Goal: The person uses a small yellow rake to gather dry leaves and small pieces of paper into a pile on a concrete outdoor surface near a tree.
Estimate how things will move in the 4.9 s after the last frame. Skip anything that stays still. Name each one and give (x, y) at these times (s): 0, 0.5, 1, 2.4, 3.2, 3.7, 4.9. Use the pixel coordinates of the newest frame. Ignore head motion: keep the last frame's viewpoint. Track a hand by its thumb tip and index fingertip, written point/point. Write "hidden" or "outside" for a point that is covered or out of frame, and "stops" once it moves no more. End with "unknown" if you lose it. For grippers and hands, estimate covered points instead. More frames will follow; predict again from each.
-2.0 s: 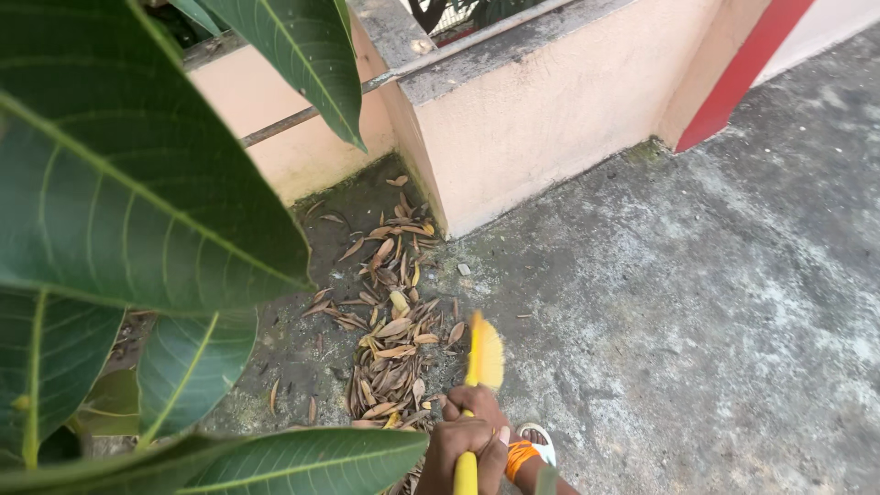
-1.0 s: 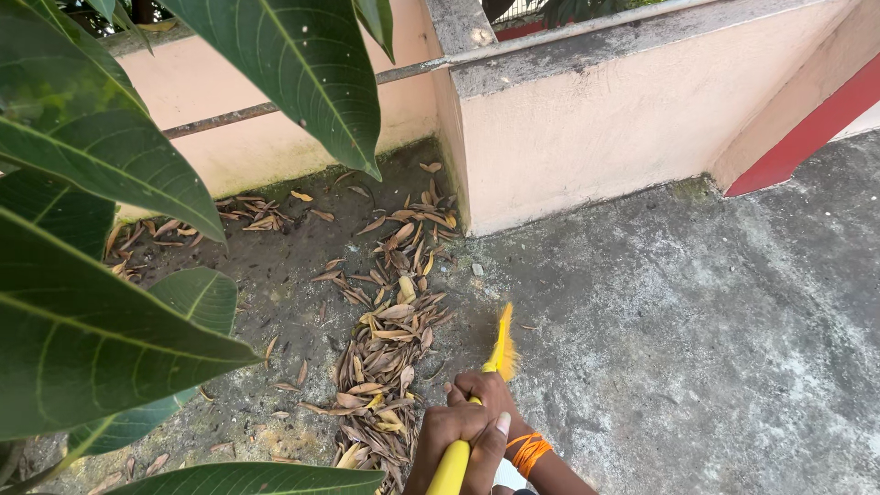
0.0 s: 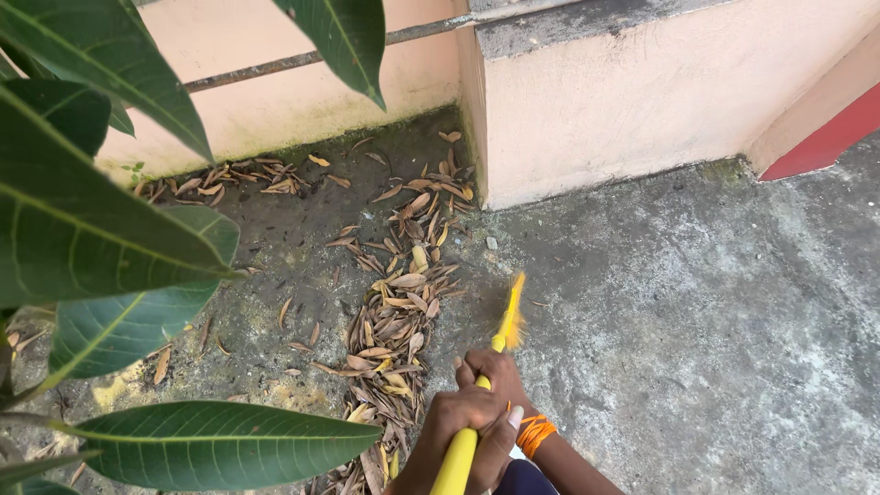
yellow broom: (499, 342) (464, 338) (582, 328) (499, 314) (479, 335) (450, 341) (512, 257)
left hand: (506, 429)/(494, 427) (514, 409)/(496, 414) (579, 389)/(546, 409) (520, 358)/(485, 382) (458, 380)/(423, 403) (437, 399)/(403, 422) (483, 309)/(467, 330)
right hand: (456, 361)/(478, 375) (432, 362)/(453, 378) (521, 339)/(542, 358) (448, 335)/(467, 352) (418, 357)/(439, 368) (396, 358)/(415, 379) (452, 285)/(468, 301)

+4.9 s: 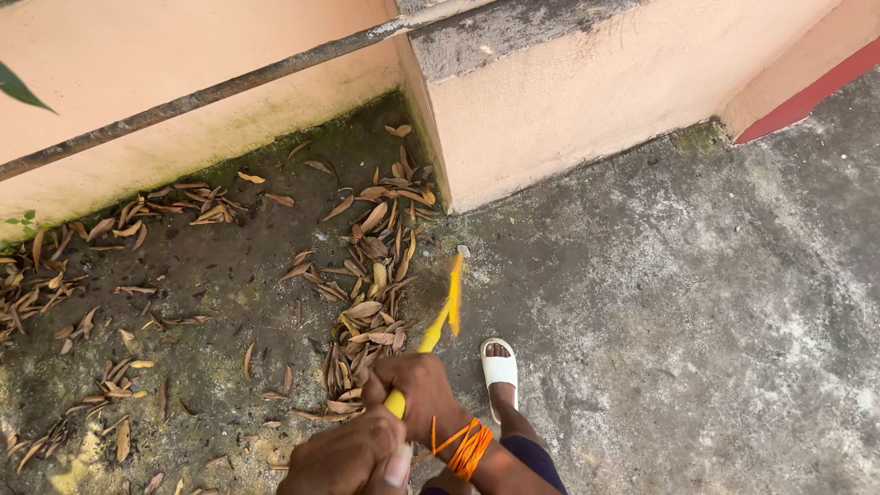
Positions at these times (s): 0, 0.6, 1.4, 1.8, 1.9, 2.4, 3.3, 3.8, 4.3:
yellow broom: (430, 338) (407, 289) (452, 214) (435, 220) (445, 219) (389, 254) (406, 209) (417, 178) (370, 184)
pile of dry leaves: (367, 313) (367, 313) (367, 313) (367, 313) (367, 313) (352, 268) (370, 248) (357, 251) (341, 190)
left hand: (398, 442)/(381, 474) (448, 349)/(433, 380) (422, 259)/(449, 284) (405, 276)/(426, 305) (391, 273)/(418, 305) (430, 284)/(418, 325) (439, 224)/(414, 262) (441, 222)/(423, 252) (419, 208)/(388, 244)
right hand: (367, 380)/(391, 395) (378, 336)/(403, 344) (415, 264)/(435, 268) (401, 273)/(420, 278) (404, 270)/(423, 276) (374, 304)/(396, 307) (382, 248)/(407, 258) (398, 231)/(416, 239) (365, 238)/(386, 246)

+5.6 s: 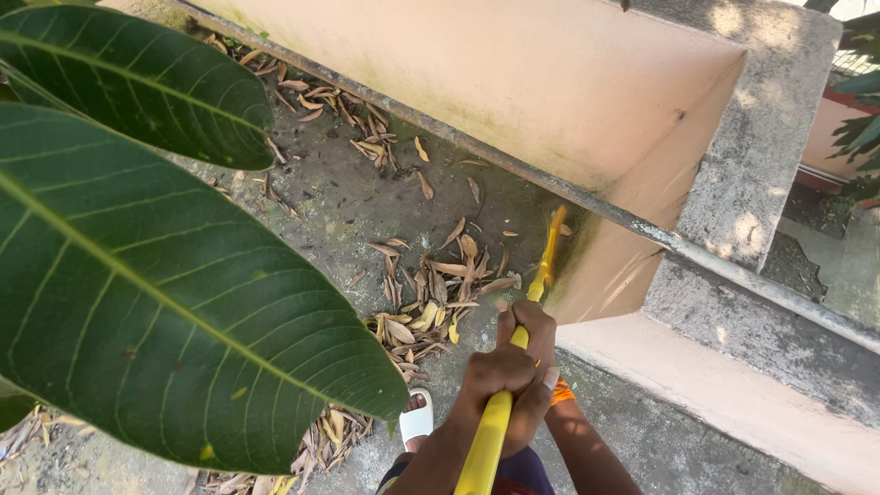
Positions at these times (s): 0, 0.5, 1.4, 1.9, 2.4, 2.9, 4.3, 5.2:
yellow broom: (536, 289) (450, 304) (406, 300) (397, 291) (383, 318) (472, 262) (416, 309) (215, 420)
pile of dry leaves: (419, 309) (409, 295) (369, 297) (346, 303) (346, 303) (346, 303) (346, 303) outside
left hand: (550, 379)/(511, 400) (511, 426)/(467, 450) (476, 416)/(438, 437) (441, 422)/(392, 454) (429, 402)/(408, 413) (476, 378)/(446, 399) (475, 367)/(458, 372) outside
right hand: (500, 317)/(514, 329) (432, 328)/(450, 347) (399, 325)/(413, 335) (385, 319)/(406, 338) (376, 345)/(392, 351) (446, 291)/(460, 310) (435, 373)/(434, 386) (266, 413)/(276, 406)

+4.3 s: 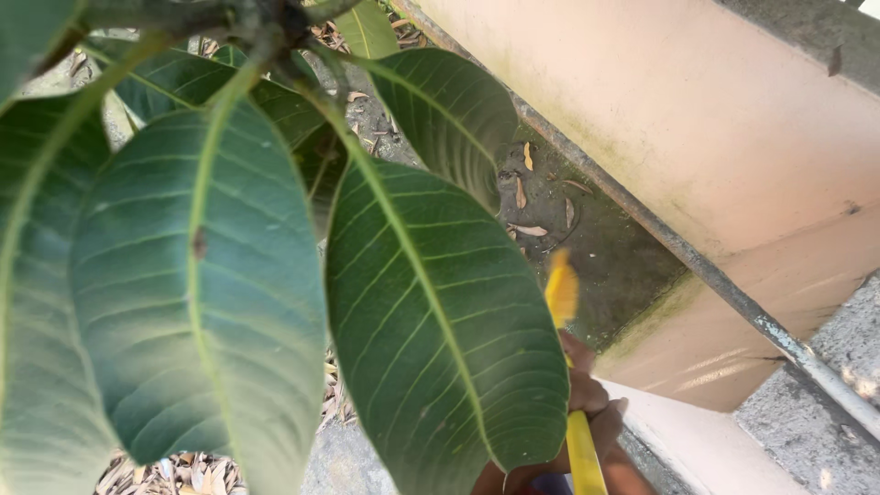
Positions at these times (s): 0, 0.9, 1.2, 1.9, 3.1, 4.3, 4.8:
yellow broom: (560, 323) (353, 344) (327, 380) (309, 408) outside outside outside
pile of dry leaves: (330, 399) (104, 429) (131, 406) (144, 461) outside outside outside
left hand: (613, 397)/(593, 394) (323, 443)/(305, 442) (320, 438)/(297, 442) (332, 489)/outside outside outside outside
right hand: (551, 392)/(540, 405) (377, 361)/(385, 360) (343, 396)/(352, 387) (346, 451)/(349, 420) outside outside outside

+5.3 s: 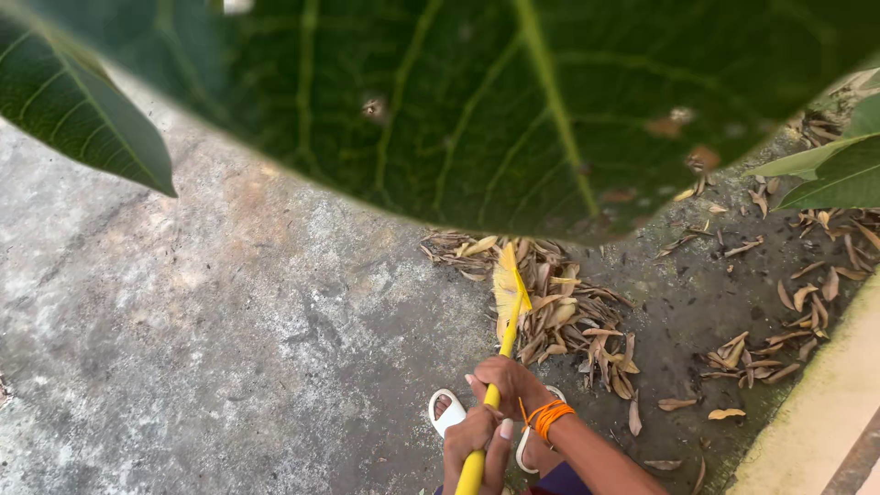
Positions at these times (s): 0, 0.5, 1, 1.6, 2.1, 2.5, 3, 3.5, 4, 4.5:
yellow broom: (507, 342) (451, 320) (499, 331) (463, 372) (539, 330) (536, 288) (479, 337) (459, 313) (474, 291) (445, 331)
pile of dry leaves: (550, 296) (527, 266) (494, 252) (511, 251) (500, 244) (519, 223) (512, 213) (512, 213) (505, 210) (522, 194)
left hand: (510, 425)/(498, 442) (538, 421)/(505, 450) (535, 293)/(531, 324) (493, 427)/(501, 451) (549, 374)/(543, 396) (537, 357)/(530, 385) (482, 434)/(484, 448) (513, 406)/(508, 428) (515, 392)/(500, 417) (452, 430)/(455, 430)
right hand: (468, 379)/(488, 385) (433, 363)/(458, 370) (499, 326)/(510, 321) (447, 426)/(465, 418) (525, 368)/(535, 361) (519, 339)/(529, 333) (445, 391)/(472, 393) (448, 364)/(470, 367) (457, 340)/(476, 345) (420, 389)/(444, 388)

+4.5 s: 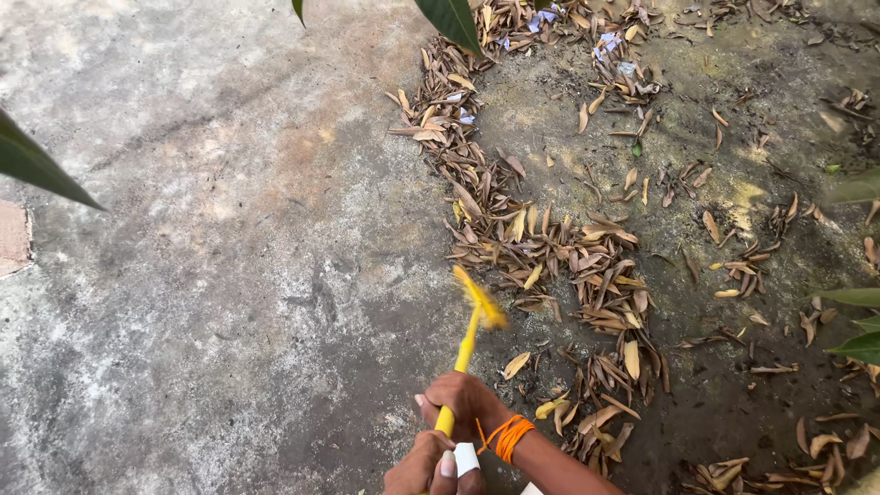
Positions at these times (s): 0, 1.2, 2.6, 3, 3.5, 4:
yellow broom: (465, 353) (530, 217) (565, 221) (575, 182) (548, 174) (595, 153)
pile of dry leaves: (557, 254) (557, 254) (617, 182) (653, 144) (633, 137) (646, 105)
left hand: (447, 453)/(448, 455) (584, 252)/(571, 276) (612, 268)/(584, 279) (587, 233)/(573, 246) (584, 219)/(573, 234) (618, 168)/(607, 183)
right hand: (423, 403)/(446, 409) (504, 256)/(524, 261) (535, 261)/(550, 269) (524, 222)/(542, 236) (510, 216)/(526, 227) (547, 195)/(564, 203)

